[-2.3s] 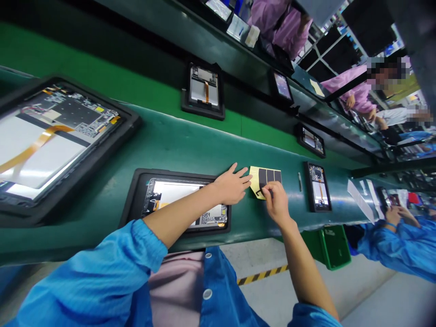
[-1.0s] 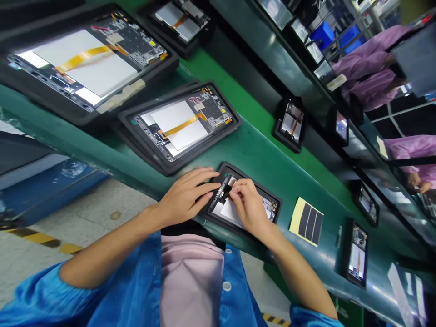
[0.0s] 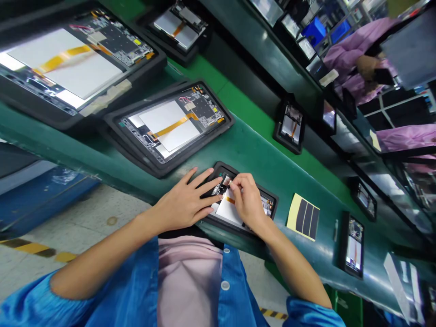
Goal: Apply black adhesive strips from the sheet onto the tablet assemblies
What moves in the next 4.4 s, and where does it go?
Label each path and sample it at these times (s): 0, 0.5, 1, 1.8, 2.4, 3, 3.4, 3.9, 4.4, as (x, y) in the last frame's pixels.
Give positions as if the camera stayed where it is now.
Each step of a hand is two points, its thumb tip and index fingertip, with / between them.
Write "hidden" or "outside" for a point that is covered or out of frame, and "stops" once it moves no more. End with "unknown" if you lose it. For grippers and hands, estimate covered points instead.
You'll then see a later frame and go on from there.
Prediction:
tablet assembly in black tray: (238, 201) (238, 201) (238, 201) (238, 201) (243, 198) (253, 199) (277, 166) (305, 110) (305, 110)
tablet assembly in black tray: (290, 124) (290, 124) (290, 124) (290, 124) (306, 136) (310, 139) (359, 152) (329, 168) (278, 178)
left hand: (211, 208)/(223, 198) (210, 208)/(224, 197) (212, 210)/(224, 197) (214, 212)/(224, 197) (215, 219)/(215, 208) (212, 213)/(211, 213) (239, 174)/(237, 175) (290, 163)/(286, 159) (260, 171)/(253, 170)
right hand: (235, 183)/(232, 188) (250, 184)/(246, 181) (226, 190)/(216, 179) (231, 184)/(227, 164) (295, 159)/(305, 146) (304, 157)/(318, 143) (369, 153)/(430, 139) (332, 175)/(380, 158) (295, 205)/(333, 185)

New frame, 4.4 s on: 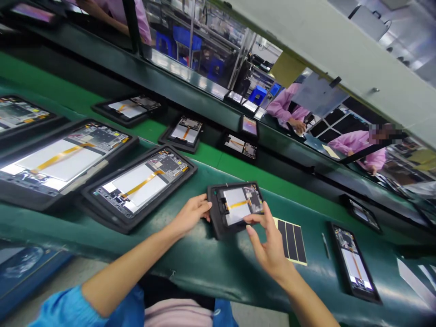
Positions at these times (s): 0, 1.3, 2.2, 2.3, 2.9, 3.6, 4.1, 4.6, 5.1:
tablet assembly in black tray: (236, 206) (220, 222) stops
left hand: (220, 204)/(218, 204) (191, 228)/(197, 221) (197, 239)/(199, 225) (197, 239)/(199, 224) (196, 241)/(199, 225) (194, 240)/(198, 226) (193, 242)/(199, 225) (190, 239)/(199, 224) (184, 236)/(193, 227)
right hand: (251, 227)/(265, 202) (202, 248)/(199, 223) (203, 249)/(200, 223) (203, 250)/(200, 223) (207, 245)/(199, 223) (210, 240)/(201, 220) (211, 239)/(202, 219) (207, 229)/(203, 224) (201, 218)/(201, 223)

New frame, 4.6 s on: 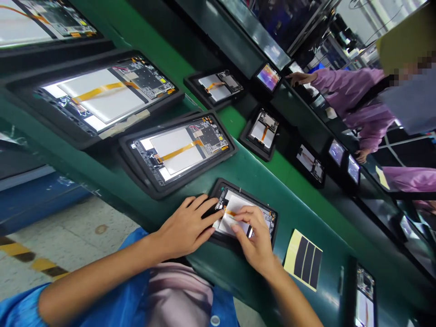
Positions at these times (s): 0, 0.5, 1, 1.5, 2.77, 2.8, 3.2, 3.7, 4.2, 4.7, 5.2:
tablet assembly in black tray: (242, 214) (242, 214) (242, 214) (242, 214) (280, 184) (284, 180) (312, 154) stops
tablet assembly in black tray: (263, 131) (263, 131) (263, 131) (263, 131) (374, 214) (382, 222) (337, 253) (245, 233) (251, 230) stops
left hand: (212, 225)/(224, 212) (208, 221)/(217, 214) (209, 222)/(217, 216) (215, 227)/(223, 212) (249, 187)/(250, 188) (254, 183)/(256, 183) (273, 182)/(265, 172) (241, 208)/(233, 193) (229, 206)/(228, 208) (229, 215)/(227, 217) (224, 232)/(233, 223)
right hand: (234, 225)/(231, 217) (228, 208)/(226, 211) (227, 212)/(225, 215) (230, 205)/(228, 205) (412, 243)/(401, 241) (418, 252)/(408, 249) (331, 286)/(328, 281) (223, 286)/(227, 261) (230, 241)/(233, 224) (226, 240)/(232, 222) (225, 241)/(232, 221)

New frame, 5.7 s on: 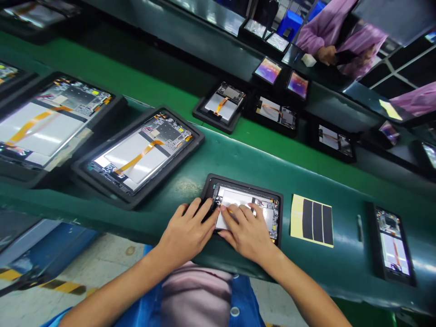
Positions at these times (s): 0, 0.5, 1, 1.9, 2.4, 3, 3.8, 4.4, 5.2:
black adhesive strip: hidden hidden hidden hidden hidden (308, 204) (308, 204) (313, 204) (323, 213)
left hand: (213, 222)/(220, 209) (211, 223)/(218, 210) (210, 224)/(218, 211) (209, 224)/(218, 211) (210, 218)/(219, 206) (298, 229)/(301, 212) (300, 228)/(300, 212) (300, 227)/(301, 212) (312, 219)/(320, 214)
right hand: (217, 232)/(221, 208) (220, 229)/(221, 209) (229, 222)/(222, 209) (227, 224)/(220, 210) (272, 226)/(267, 216) (317, 204)/(310, 202) (311, 200)/(307, 203) (323, 202)/(318, 205) (340, 216)/(334, 221)

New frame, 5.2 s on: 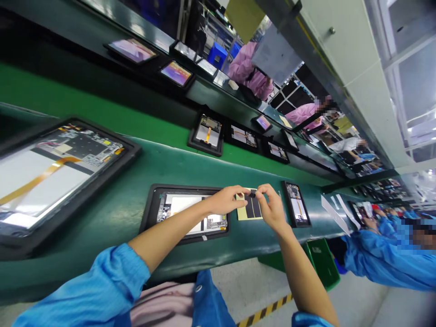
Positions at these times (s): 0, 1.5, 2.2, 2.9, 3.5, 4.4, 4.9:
tablet assembly in black tray: (187, 213) (187, 213) (187, 213) (189, 210) (206, 131) stops
tablet assembly in black tray: (207, 134) (207, 134) (207, 134) (227, 141) (258, 143) (193, 169) (184, 212)
black adhesive strip: (251, 193) (167, 213) (166, 212) (166, 212) hidden hidden hidden
left hand: (246, 201)/(251, 195) (152, 236)/(164, 222) (166, 237)/(172, 213) (163, 244)/(162, 248) (203, 165)/(198, 149) (180, 186)/(182, 177) (145, 203)/(141, 197)
right hand: (258, 192)/(257, 197) (173, 209)/(171, 215) (192, 195)/(191, 199) (232, 159)/(234, 147) (273, 147)/(283, 136) (216, 246)/(239, 210) (199, 228)/(197, 205)

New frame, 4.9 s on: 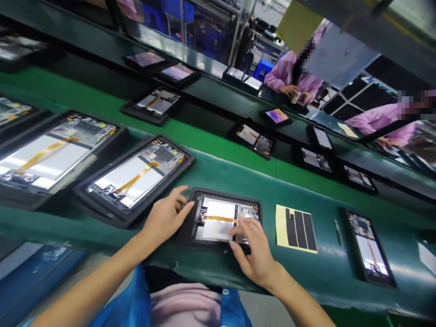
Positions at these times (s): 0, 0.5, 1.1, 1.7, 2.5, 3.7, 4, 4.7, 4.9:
left hand: (194, 205)/(192, 198) (200, 215)/(196, 219) (195, 229)/(204, 218) (197, 232)/(204, 218) (195, 236)/(204, 218) (197, 236)/(203, 221) (196, 236)/(203, 221) (195, 235)/(205, 218) (190, 234)/(201, 221)
right hand: (237, 241)/(238, 218) (213, 232)/(209, 211) (211, 237)/(211, 213) (209, 242)/(210, 215) (208, 244)/(209, 216) (209, 245)/(207, 214) (211, 242)/(208, 213) (216, 226)/(210, 208) (209, 223)/(208, 225)

